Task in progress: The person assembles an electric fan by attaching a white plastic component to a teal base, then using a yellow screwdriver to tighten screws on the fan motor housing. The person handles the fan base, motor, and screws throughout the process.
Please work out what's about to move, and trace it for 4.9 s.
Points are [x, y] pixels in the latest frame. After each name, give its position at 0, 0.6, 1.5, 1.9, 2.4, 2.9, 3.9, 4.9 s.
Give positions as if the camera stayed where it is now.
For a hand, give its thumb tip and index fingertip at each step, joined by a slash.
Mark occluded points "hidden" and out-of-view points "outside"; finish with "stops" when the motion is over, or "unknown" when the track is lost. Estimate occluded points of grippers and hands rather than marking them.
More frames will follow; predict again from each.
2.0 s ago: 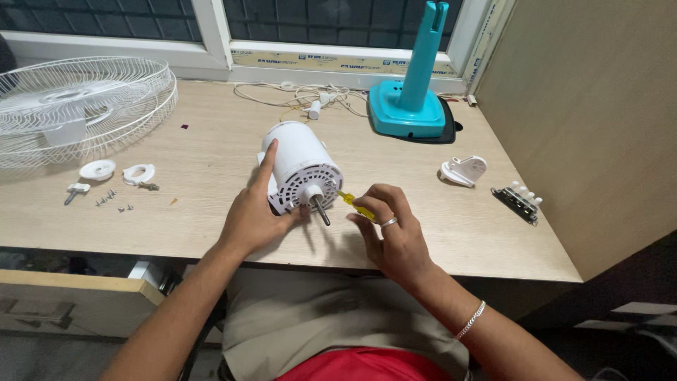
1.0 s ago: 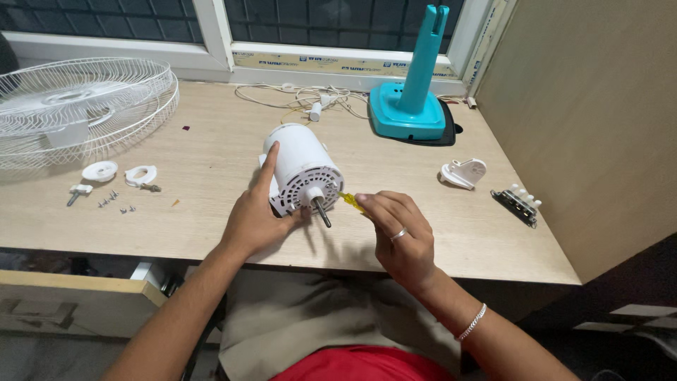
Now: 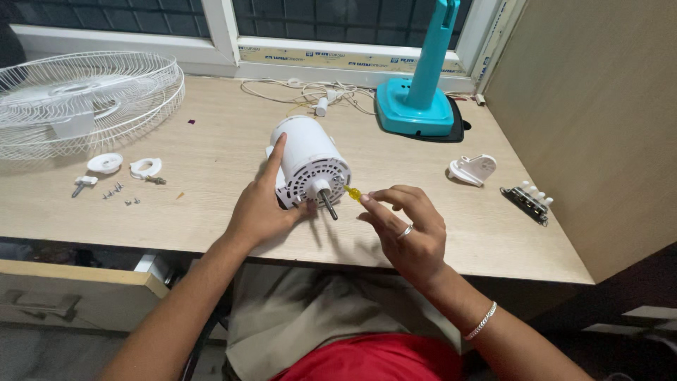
right hand: [361, 213]/[363, 195] [361, 217]/[357, 200] [361, 212]/[357, 197] [364, 209]/[367, 191] [366, 208]/[377, 180] [368, 208]/[372, 181] [367, 207]/[359, 193] [371, 201]/[381, 189]

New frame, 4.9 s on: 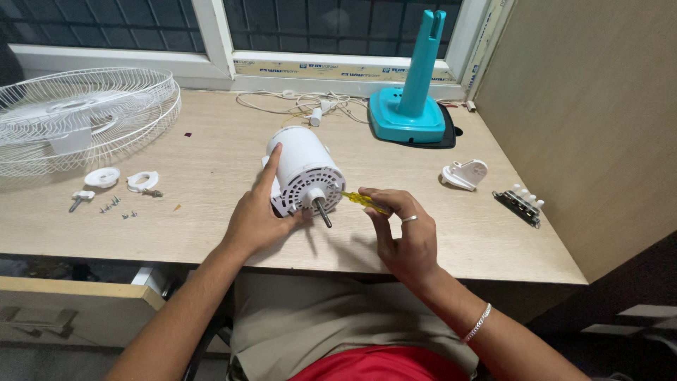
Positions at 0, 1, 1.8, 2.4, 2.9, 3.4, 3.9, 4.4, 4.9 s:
yellow screwdriver: [362, 200] [368, 187] [363, 197] [349, 200] [351, 208] [348, 204] [348, 199] [353, 203] [351, 209]
right hand: [365, 207]/[375, 195] [378, 194]/[384, 181] [369, 203]/[375, 191] [364, 214]/[354, 201] [363, 221]/[339, 210] [367, 221]/[344, 210] [363, 214]/[351, 199] [360, 217]/[357, 210] [350, 229]/[350, 215]

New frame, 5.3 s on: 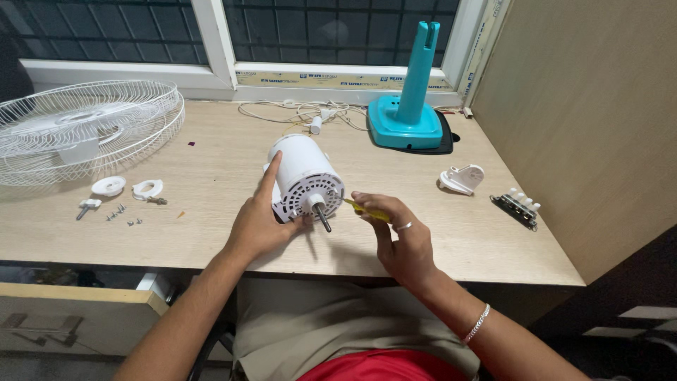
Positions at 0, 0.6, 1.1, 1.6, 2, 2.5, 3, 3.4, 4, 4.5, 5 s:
white fan motor: [304, 178] [309, 180] [310, 180] [310, 180] [310, 180] [305, 180] [307, 178] [306, 179] [305, 174] [303, 169] [300, 164]
yellow screwdriver: [363, 211] [365, 202] [368, 203] [372, 193] [379, 193] [348, 203] [338, 213] [338, 214] [363, 210] [359, 213] [353, 228]
small metal screw: hidden hidden hidden hidden hidden hidden hidden hidden hidden [336, 187] [321, 202]
left hand: [310, 224]/[276, 152] [314, 227]/[283, 154] [312, 228]/[283, 153] [312, 227]/[282, 153] [315, 228]/[282, 154] [311, 228]/[276, 154] [309, 226]/[277, 153] [313, 227]/[277, 153] [318, 223]/[273, 155] [307, 208]/[273, 149] [324, 208]/[323, 187]
right hand: [364, 214]/[366, 203] [367, 210]/[372, 195] [369, 209]/[372, 190] [378, 198]/[381, 180] [392, 188]/[395, 169] [343, 206]/[342, 192] [341, 212]/[340, 188] [336, 215]/[338, 189] [343, 202]/[348, 188] [340, 203]/[340, 181] [325, 208]/[336, 187]

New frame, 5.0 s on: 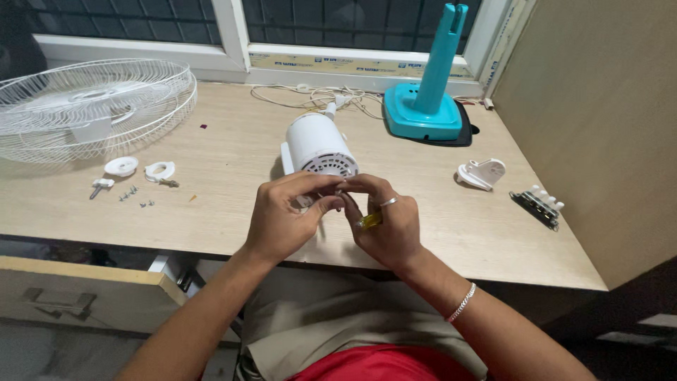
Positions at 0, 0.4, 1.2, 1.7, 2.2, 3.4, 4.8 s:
white fan motor: [319, 151] [319, 151] [307, 147] stops
yellow screwdriver: [371, 220] [361, 209] [333, 173] [336, 191] [335, 190] [336, 191] [342, 192]
small metal screw: [338, 192] [322, 181] hidden hidden hidden hidden [163, 188]
left hand: [341, 198]/[341, 176] [319, 182]/[317, 176] [146, 193]/[141, 189] [168, 194]/[165, 189] [149, 191]/[169, 179] [164, 184]/[169, 180] [293, 154]/[281, 181]
right hand: [342, 199]/[355, 177] [329, 191]/[340, 166] [329, 189]/[338, 152] [332, 200]/[337, 184] [330, 200]/[339, 188] stops

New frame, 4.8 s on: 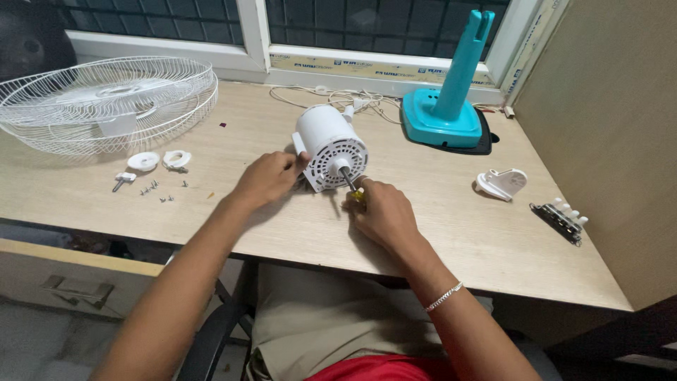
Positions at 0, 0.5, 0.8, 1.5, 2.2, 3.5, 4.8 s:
yellow screwdriver: [359, 196] [415, 189] [404, 194] [364, 204] [369, 201] [364, 202] [362, 205]
left hand: [312, 155]/[298, 181] [335, 185]/[321, 183] [333, 190]/[318, 185] [332, 191]/[317, 171] [332, 192]/[318, 194] [333, 192]/[322, 190] [334, 195]/[322, 189]
right hand: [348, 205]/[356, 193] [403, 177]/[409, 179] [396, 184]/[407, 187] [362, 202]/[367, 205] [365, 198]/[366, 207] [353, 203]/[371, 211] [364, 213]/[358, 205]

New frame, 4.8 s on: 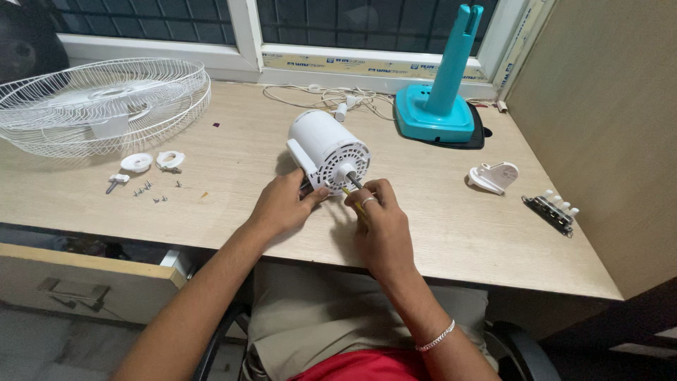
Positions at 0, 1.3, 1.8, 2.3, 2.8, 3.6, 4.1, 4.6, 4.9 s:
right hand: [356, 209]/[350, 201] [349, 204]/[353, 192] [358, 202]/[363, 203] [354, 209]/[363, 197] [358, 214]/[363, 185] [354, 216]/[352, 193] [364, 206]/[362, 190] [371, 204]/[373, 184] [358, 212]/[359, 192]

